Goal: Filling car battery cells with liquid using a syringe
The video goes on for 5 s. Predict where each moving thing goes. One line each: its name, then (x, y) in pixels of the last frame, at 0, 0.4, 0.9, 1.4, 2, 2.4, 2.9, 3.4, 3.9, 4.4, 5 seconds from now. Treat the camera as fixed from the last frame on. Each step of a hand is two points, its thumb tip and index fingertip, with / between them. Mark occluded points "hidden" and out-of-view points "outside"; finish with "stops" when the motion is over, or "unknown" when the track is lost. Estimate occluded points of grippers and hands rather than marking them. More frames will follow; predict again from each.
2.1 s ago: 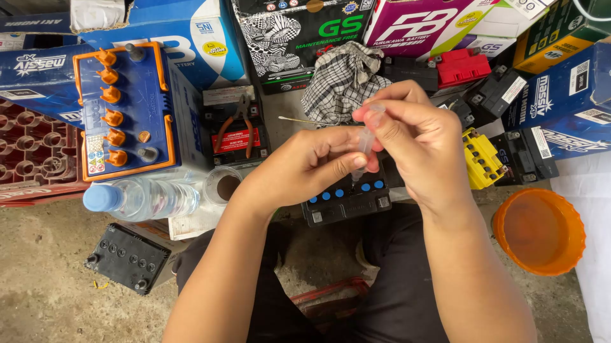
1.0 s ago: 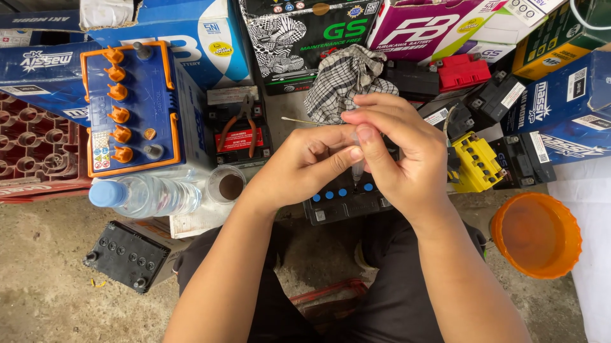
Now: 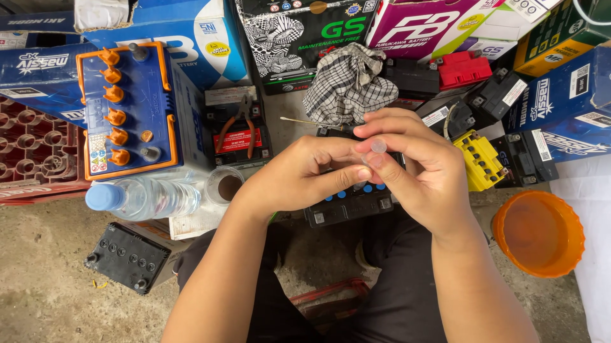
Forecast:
clear plastic syringe with needle: (370, 160) (371, 160) (369, 156) (370, 146) (374, 139) (375, 137) (392, 143) (419, 198) (389, 194) (371, 186) (387, 160)
left hand: (362, 178)/(379, 167) (363, 177)/(375, 170) (364, 171)/(374, 169) (367, 165)/(377, 158) (366, 165)/(380, 156) (367, 166)/(380, 155) (383, 169)/(402, 146) (405, 222)/(427, 208) (382, 214)/(397, 209) (357, 209)/(381, 190) (267, 197)/(277, 178)
right hand: (366, 160)/(362, 149) (365, 159)/(361, 151) (368, 146)/(363, 139) (379, 121)/(367, 117) (386, 91)/(376, 84) (387, 82)/(376, 80) (413, 97)/(415, 67) (467, 157)/(458, 133) (404, 195)/(382, 176) (367, 193)/(363, 169) (413, 138)/(417, 97)

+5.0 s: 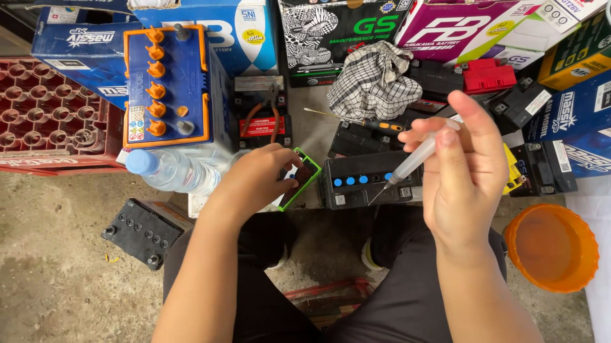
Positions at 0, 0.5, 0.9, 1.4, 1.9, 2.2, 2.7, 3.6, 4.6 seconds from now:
clear plastic syringe with needle: (417, 157) (438, 156) (438, 155) (436, 154) (434, 155) (434, 155) (434, 154) (426, 153) (423, 154)
small blue battery cap: (291, 176) (312, 167) (336, 156) hidden hidden hidden hidden hidden (374, 186)
left hand: (289, 187)/(300, 170) (288, 176)/(299, 170) (326, 163)/(330, 151) (368, 190)/(378, 183) (366, 191)/(381, 183) (364, 189)/(380, 180) (363, 187)/(380, 176) (358, 191)/(368, 186) (360, 193)/(379, 183)
right hand: (446, 137)/(454, 98) (477, 126)/(477, 100) (473, 125)/(475, 98) (467, 128)/(466, 103) (464, 127)/(463, 103) (462, 128)/(461, 103) (465, 126)/(462, 101) (453, 125)/(450, 103) (447, 125)/(444, 104)

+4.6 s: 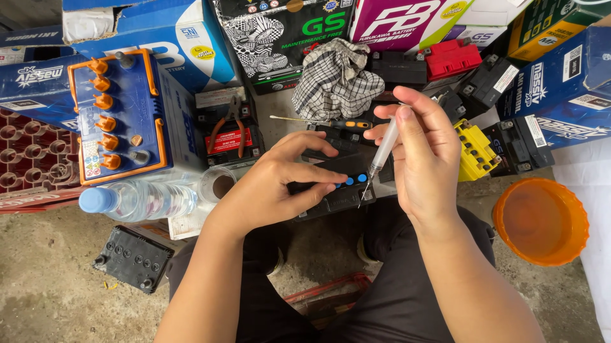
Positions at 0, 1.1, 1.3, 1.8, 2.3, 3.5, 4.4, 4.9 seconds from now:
clear plastic syringe with needle: (386, 146) (380, 147) (362, 147) (346, 153) (340, 139) (286, 136) (280, 111) (280, 103)
yellow and black cutting pliers: hidden hidden hidden (438, 160) (438, 160) (415, 148) (419, 133) (417, 124)
left hand: (328, 193)/(344, 181) (308, 181)/(334, 170) (308, 153)/(321, 140) (339, 172)/(342, 133) (335, 167)/(333, 108) (295, 145)/(271, 106) (288, 108)/(270, 80) (283, 104)/(269, 75)
right hand: (404, 114)/(399, 93) (399, 116)/(392, 101) (382, 114)/(377, 104) (355, 124)/(355, 117) (378, 116)/(368, 94) (403, 156)/(422, 126) (410, 143)/(412, 107) (445, 109)/(405, 99)

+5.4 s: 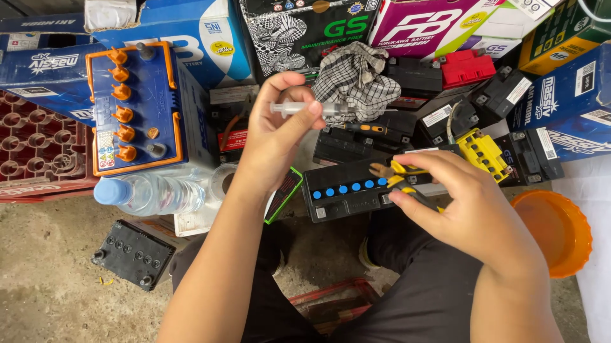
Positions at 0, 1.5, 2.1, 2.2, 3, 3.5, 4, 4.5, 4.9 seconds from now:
clear plastic syringe with needle: (307, 109) (333, 124) (332, 124) (332, 124) (330, 124) (330, 123) (324, 122) stops
yellow and black cutting pliers: (403, 178) (403, 189) (403, 186) (404, 185) (391, 186) (439, 150) (431, 151) (430, 152) (428, 160)
left hand: (314, 109)/(303, 80) (346, 128)/(330, 103) (346, 127)/(331, 105) (346, 127)/(332, 104) (344, 128)/(328, 105) (344, 127)/(326, 102) (338, 118)/(319, 96) stops
right hand: (398, 201)/(401, 162) (407, 210)/(399, 175) (411, 205)/(395, 175) (413, 204)/(396, 174) (393, 207)/(384, 174) (433, 170)/(439, 129) (419, 161)/(428, 143) (413, 157)/(429, 142) (470, 117)/(438, 109)

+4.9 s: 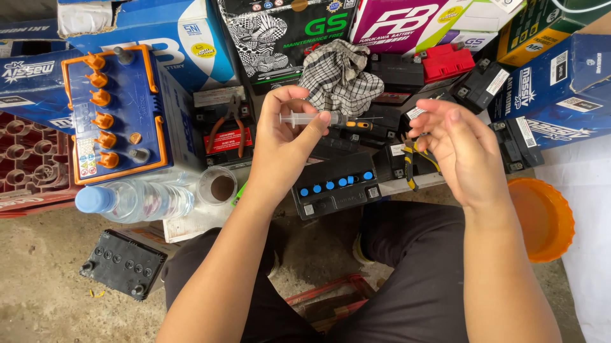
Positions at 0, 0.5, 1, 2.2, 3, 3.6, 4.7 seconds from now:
clear plastic syringe with needle: (312, 118) (307, 119) (252, 91) (285, 108) (290, 110) (255, 99) (229, 109)
small blue battery cap: (350, 179) (350, 179) (352, 181) (347, 180) (320, 213) (294, 245) hidden
left hand: (324, 121)/(306, 95) (318, 118)/(302, 95) (260, 85)/(235, 71) (302, 108)/(283, 75) (307, 112)/(288, 78) (273, 97)/(243, 67) (244, 106)/(211, 79)
right hand: (452, 114)/(422, 106) (367, 176)/(354, 173) (361, 188)/(360, 182) (353, 185)/(356, 180) (353, 188)/(359, 183) (302, 253)/(302, 248) (239, 220)/(229, 198)

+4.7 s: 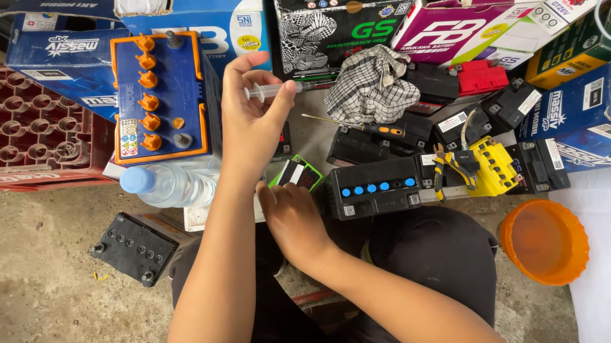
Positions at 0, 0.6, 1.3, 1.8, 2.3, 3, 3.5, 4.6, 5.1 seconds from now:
clear plastic syringe with needle: (277, 91) (282, 91) (281, 80) (382, 98) (426, 109) (426, 108) (435, 124) (432, 136) (433, 137)
left hand: (292, 89)/(264, 58) (296, 93)/(271, 60) (293, 90)/(261, 49) (380, 114)/(384, 71) (421, 129)/(433, 87) (417, 130)/(430, 91) (424, 152)/(436, 123) (427, 149)/(444, 139) (432, 151)/(439, 151)
right hand: (269, 204)/(262, 181) (288, 198)/(275, 165) (273, 253)/(266, 225) (486, 124)/(497, 96) (447, 121)/(457, 82) (444, 118)/(453, 81) (437, 119)/(427, 100) (438, 125)/(417, 116) (440, 123)/(423, 118)

